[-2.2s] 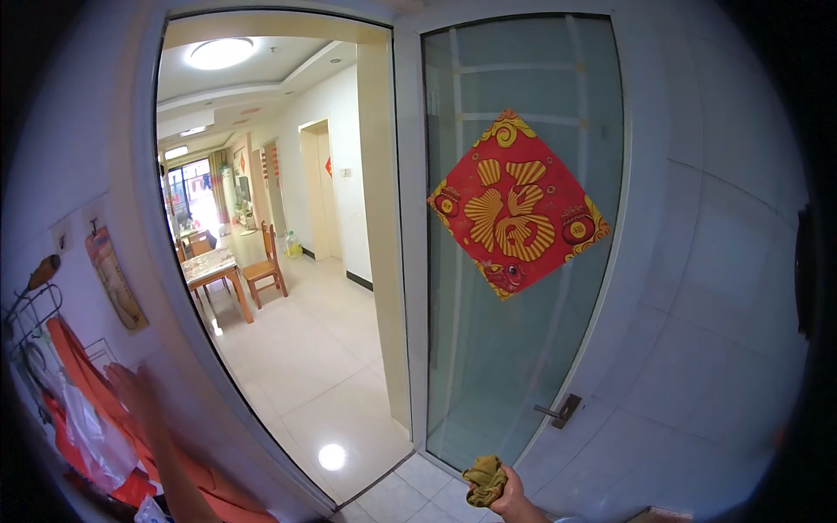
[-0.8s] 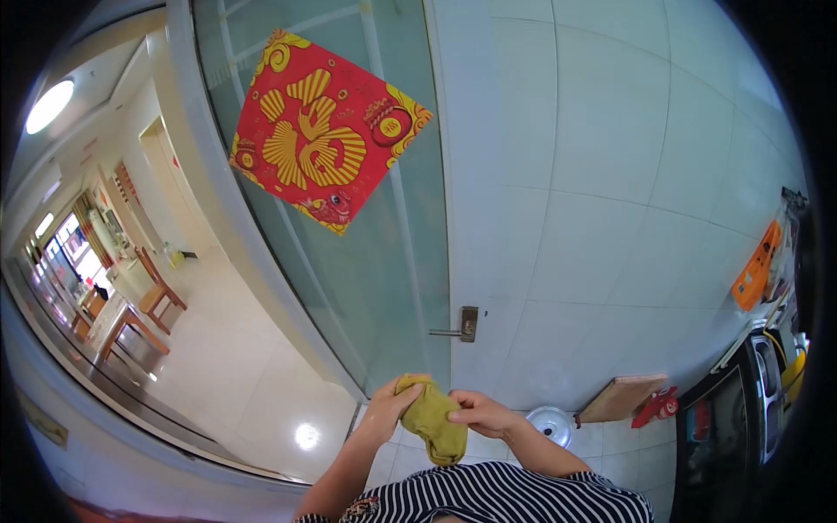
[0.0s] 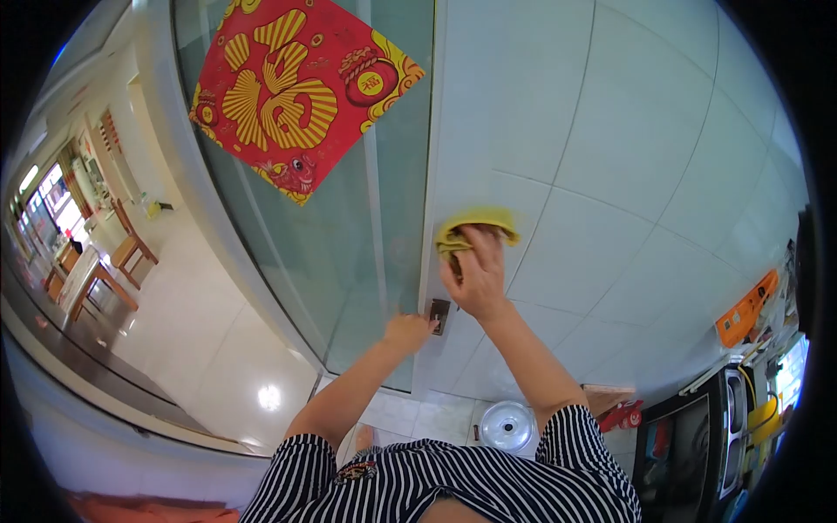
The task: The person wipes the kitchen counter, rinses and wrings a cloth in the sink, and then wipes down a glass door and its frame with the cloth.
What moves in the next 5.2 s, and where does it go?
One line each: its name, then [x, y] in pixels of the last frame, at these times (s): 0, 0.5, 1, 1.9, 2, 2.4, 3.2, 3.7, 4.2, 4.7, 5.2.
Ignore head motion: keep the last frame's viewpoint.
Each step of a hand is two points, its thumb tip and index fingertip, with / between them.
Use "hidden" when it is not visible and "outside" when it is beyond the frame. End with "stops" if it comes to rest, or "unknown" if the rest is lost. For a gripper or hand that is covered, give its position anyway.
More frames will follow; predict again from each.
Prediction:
yellow-green cleaning cloth: [476, 228] [447, 121] [457, 174] [467, 19] [454, 106] hidden hidden hidden hidden [132, 5] [155, 120]
frosted glass door with red decoration: [307, 194] [311, 203] [311, 210] [330, 215] [328, 213] [333, 217] [304, 194] stops
left hand: [435, 324]/[422, 324] [436, 325]/[424, 327] [436, 326]/[425, 326] [438, 333]/[429, 329] [438, 332]/[428, 328] [437, 333]/[437, 325] [278, 212]/[280, 196] [239, 206]/[238, 184] [219, 217]/[219, 199] [201, 205]/[202, 192] [199, 218]/[203, 205]
right hand: [454, 258]/[462, 250] [423, 146]/[425, 107] [437, 186]/[429, 159] [438, 47]/[452, 0] [424, 135]/[444, 92] unknown

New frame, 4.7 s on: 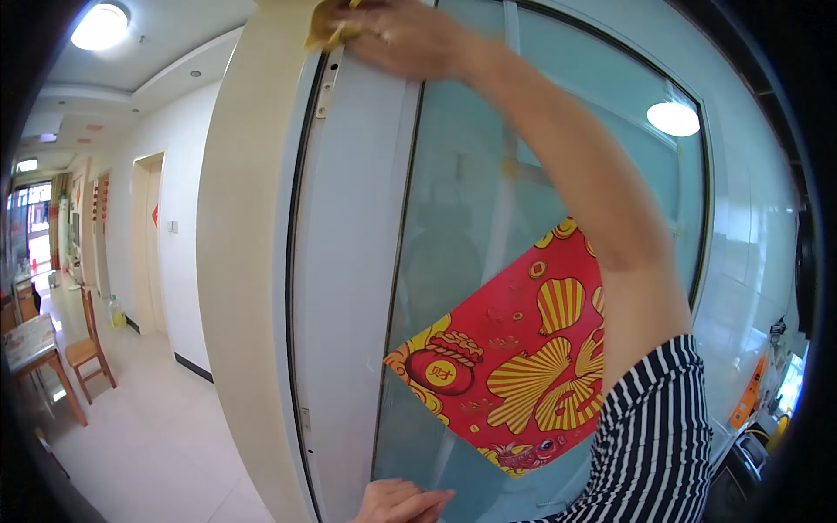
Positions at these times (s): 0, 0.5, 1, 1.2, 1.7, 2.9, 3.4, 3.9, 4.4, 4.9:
yellow-green cleaning cloth: [335, 24] [307, 334] [392, 89] [295, 233] [509, 85] [571, 78] [684, 185] [696, 222] [682, 297] [653, 151]
left hand: [442, 511]/[440, 493] outside/[472, 516] [446, 512]/[455, 504] [463, 513]/[470, 505] [458, 512]/[470, 505] [520, 502]/[535, 493] [518, 507]/[530, 501] [502, 513]/[512, 505] [500, 516]/[509, 509] [478, 517]/[486, 512]
right hand: [356, 39]/[334, 35] [352, 350]/[312, 343] [353, 55]/[330, 32] [327, 257]/[290, 238] [495, 47]/[485, 32] [567, 47]/[553, 23] [695, 189]/[691, 157] [694, 238]/[698, 204] [688, 316]/[683, 287] [637, 153]/[642, 115]

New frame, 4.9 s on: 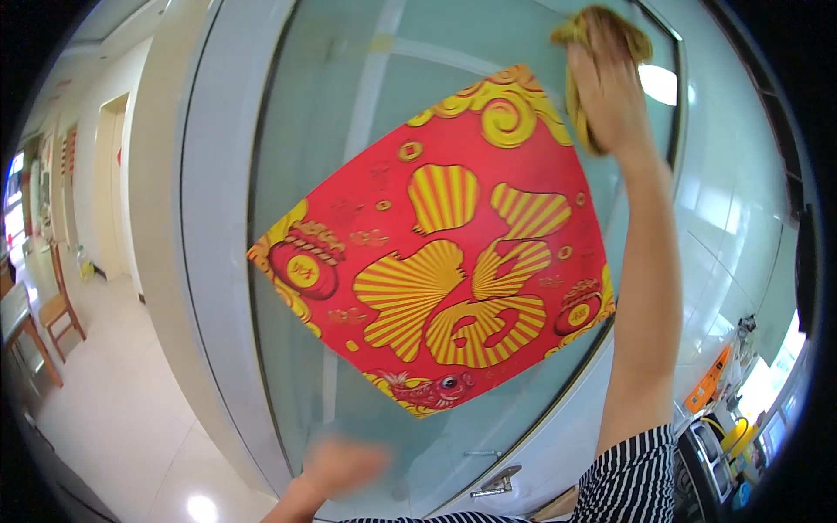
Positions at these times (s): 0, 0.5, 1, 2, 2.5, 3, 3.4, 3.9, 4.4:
yellow-green cleaning cloth: [598, 52] [273, 124] [549, 146] [280, 302] [186, 316] [245, 418] [178, 267] [277, 395] [372, 447]
left hand: [378, 458]/[385, 453] [344, 463]/[349, 458] [366, 462]/[371, 457] [323, 470]/[326, 464] [284, 480]/[284, 473] [259, 492]/[259, 487] [269, 493]/[269, 489] [272, 486]/[276, 482] [310, 487]/[314, 482]
right hand: [574, 50]/[585, 15] [266, 189]/[273, 149] [572, 95]/[574, 71] [276, 354]/[274, 323] [211, 362]/[201, 346] [262, 437]/[247, 425] [205, 293]/[178, 264] [296, 425]/[277, 408] [393, 461]/[378, 450]

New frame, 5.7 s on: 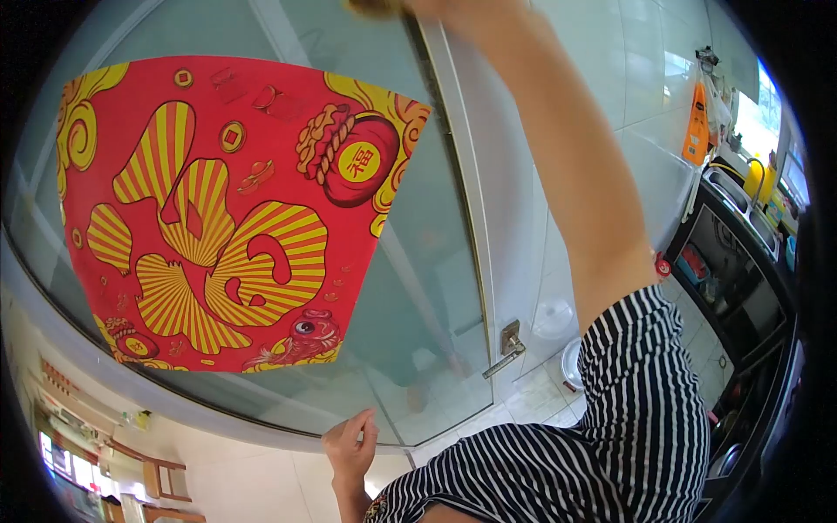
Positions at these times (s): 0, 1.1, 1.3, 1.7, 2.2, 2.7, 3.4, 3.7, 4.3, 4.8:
yellow-green cleaning cloth: [374, 8] [493, 278] [505, 284] [526, 272] [527, 285] [528, 295] [533, 279] [536, 277] [526, 289] [499, 146]
left hand: [371, 419]/[371, 413] [428, 410]/[430, 402] [437, 418]/[440, 411] [447, 388]/[451, 377] [436, 268]/[443, 243] [437, 267]/[445, 243] unknown
right hand: outside [488, 293]/[477, 278] [501, 285]/[491, 274] [519, 273]/[509, 278] [516, 278]/[511, 278] [516, 288]/[510, 291] [524, 279]/[514, 274] [527, 271]/[515, 258] [510, 307]/[510, 284] [501, 192]/[508, 139]

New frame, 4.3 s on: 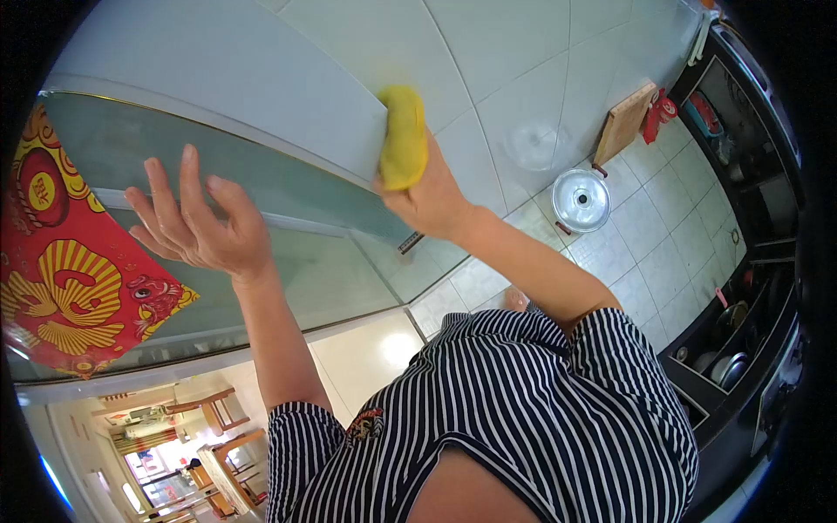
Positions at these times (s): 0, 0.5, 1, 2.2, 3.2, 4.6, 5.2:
yellow-green cleaning cloth: [403, 137] [69, 76] [164, 22] [157, 55] [150, 44] hidden hidden
left hand: [207, 177]/[192, 148] [205, 182]/[191, 152] [201, 190]/[189, 155] [198, 194]/[186, 160] [195, 195]/[188, 160] [232, 188]/[224, 151] [237, 193]/[230, 160]
right hand: [377, 171]/[378, 135] [133, 89]/[95, 36] [177, 72]/[135, 70] [192, 102]/[136, 102] [179, 92]/[123, 92] unknown

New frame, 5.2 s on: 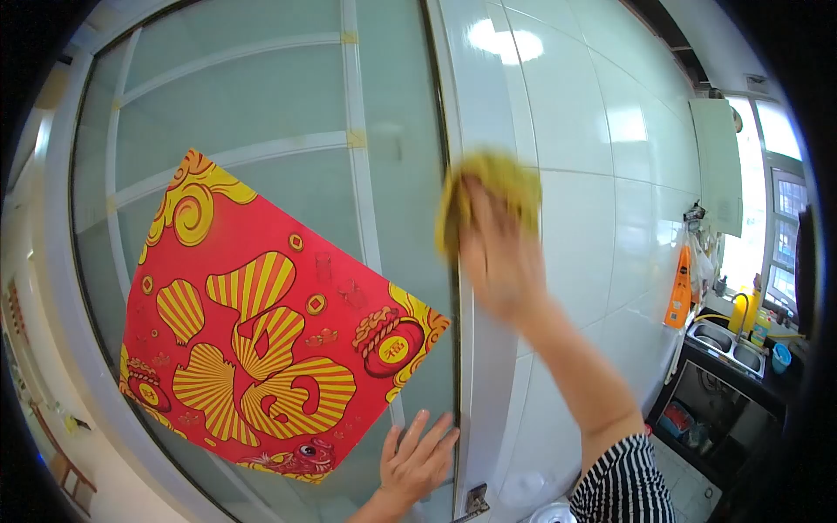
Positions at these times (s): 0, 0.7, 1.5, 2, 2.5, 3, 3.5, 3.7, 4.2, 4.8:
yellow-green cleaning cloth: [489, 196] [436, 1] hidden hidden [128, 456] outside [222, 487] outside [291, 500] [379, 487]
left hand: [439, 448]/[454, 432] [385, 509]/[399, 502] outside outside outside outside outside outside outside outside
right hand: [472, 232]/[477, 179] [406, 7]/outside [141, 89]/[158, 47] [46, 268]/[34, 227] [134, 458]/[114, 440] outside [248, 506]/[215, 496] outside outside/[298, 519] [402, 495]/[379, 492]

